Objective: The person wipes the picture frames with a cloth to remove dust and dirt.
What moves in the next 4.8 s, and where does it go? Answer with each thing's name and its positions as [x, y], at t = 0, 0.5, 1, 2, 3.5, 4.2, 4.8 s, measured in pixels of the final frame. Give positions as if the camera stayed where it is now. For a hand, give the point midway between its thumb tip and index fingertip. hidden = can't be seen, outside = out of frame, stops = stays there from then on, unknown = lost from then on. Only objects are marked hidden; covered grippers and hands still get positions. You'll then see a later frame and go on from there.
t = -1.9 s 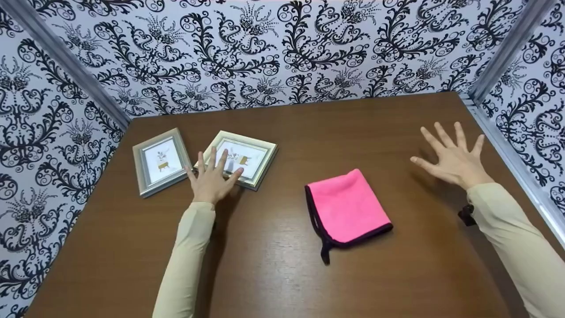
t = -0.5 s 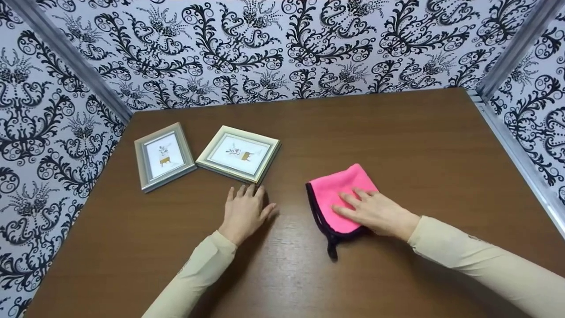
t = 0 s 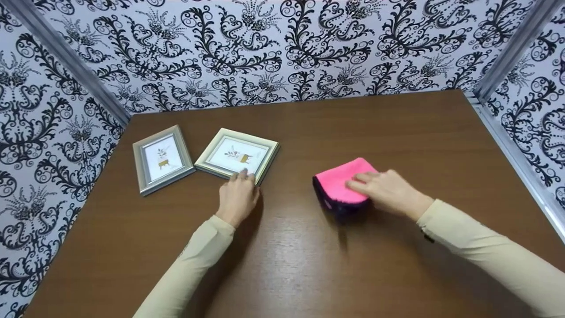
pink cloth with black trim: [347, 185] [374, 158] [391, 151] [388, 121] [313, 137] [364, 132] [347, 132]
cream-gold picture frame: [237, 156] [239, 155] [272, 151] [328, 171] [340, 173] stops
left hand: [256, 189] [260, 180] [280, 184] [307, 204] [318, 198] stops
right hand: [361, 190] [389, 159] [407, 149] [409, 122] [309, 148] [363, 144] [340, 142]

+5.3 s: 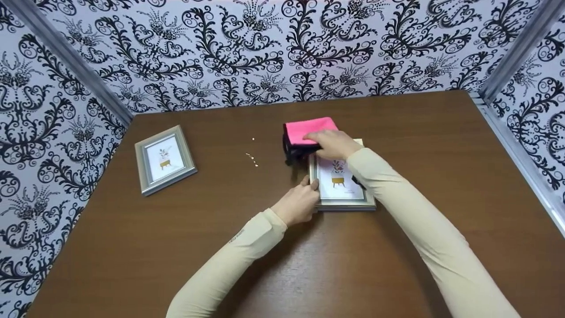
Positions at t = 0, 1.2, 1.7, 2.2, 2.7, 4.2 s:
pink cloth with black trim: [311, 137] [335, 137] [329, 146] [358, 144] [340, 140] [372, 155]
right hand: [311, 148] [329, 151] [334, 159] [362, 162] [332, 159] [368, 165]

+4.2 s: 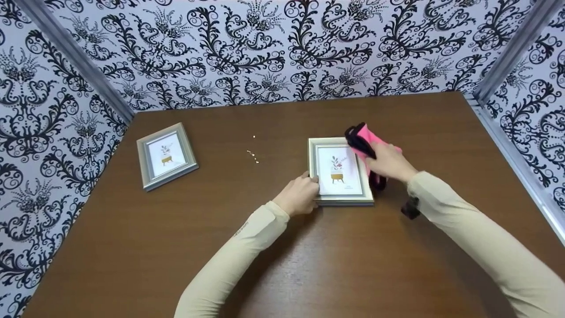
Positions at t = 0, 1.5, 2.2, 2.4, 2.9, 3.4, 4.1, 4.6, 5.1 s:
pink cloth with black trim: [371, 152] [370, 140] [381, 182] [378, 182] [368, 175] [359, 138] [367, 172] [364, 163] [361, 142]
right hand: [367, 161] [369, 141] [381, 187] [379, 193] [377, 188] [362, 148] [372, 187] [365, 179] [352, 161]

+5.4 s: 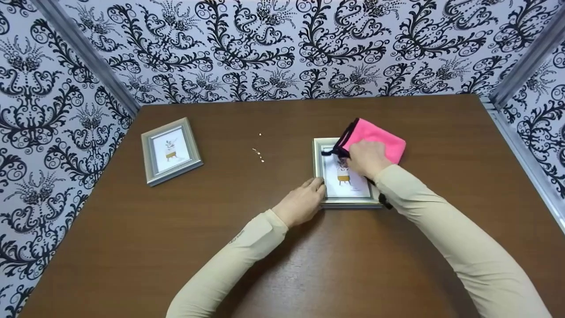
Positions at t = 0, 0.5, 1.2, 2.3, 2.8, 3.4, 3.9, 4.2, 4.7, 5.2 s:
pink cloth with black trim: [371, 145] [340, 147] [360, 147] [335, 160] [349, 161] [373, 172] [373, 174] [373, 174] [358, 174] [354, 182]
left hand: [323, 201] [320, 203] [322, 203] [320, 202] [321, 203] [324, 193] [317, 145] [320, 143] stops
right hand: [354, 163] [327, 163] [359, 164] [328, 178] [354, 180] [369, 194] [369, 192] [366, 191] [350, 192] [357, 199]

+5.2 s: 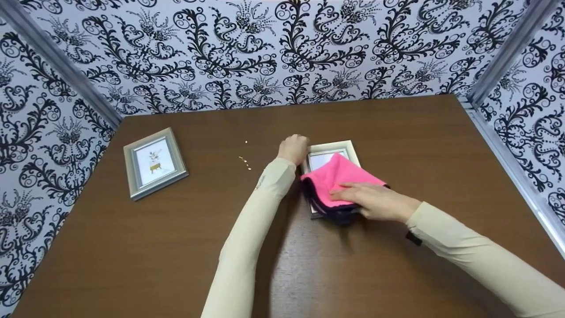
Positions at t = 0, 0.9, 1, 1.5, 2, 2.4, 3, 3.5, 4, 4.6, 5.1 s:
pink cloth with black trim: [341, 186] [343, 185] [340, 189] [343, 197] [376, 195] [369, 215] [329, 220] [375, 206] [368, 205] [349, 199] [324, 178]
right hand: [344, 202] [339, 207] [337, 209] [346, 213] [374, 212] [371, 232] [337, 236] [386, 222] [372, 224] [350, 215] [319, 194]

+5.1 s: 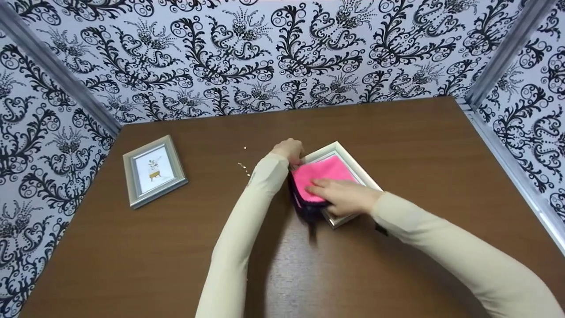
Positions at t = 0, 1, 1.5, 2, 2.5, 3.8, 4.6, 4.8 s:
pink cloth with black trim: [323, 183] [347, 210] [332, 195] [333, 200] [350, 218] [351, 218] [324, 189] [334, 181]
right hand: [318, 200] [348, 227] [326, 214] [331, 218] [337, 240] [340, 247] [326, 203] [349, 189]

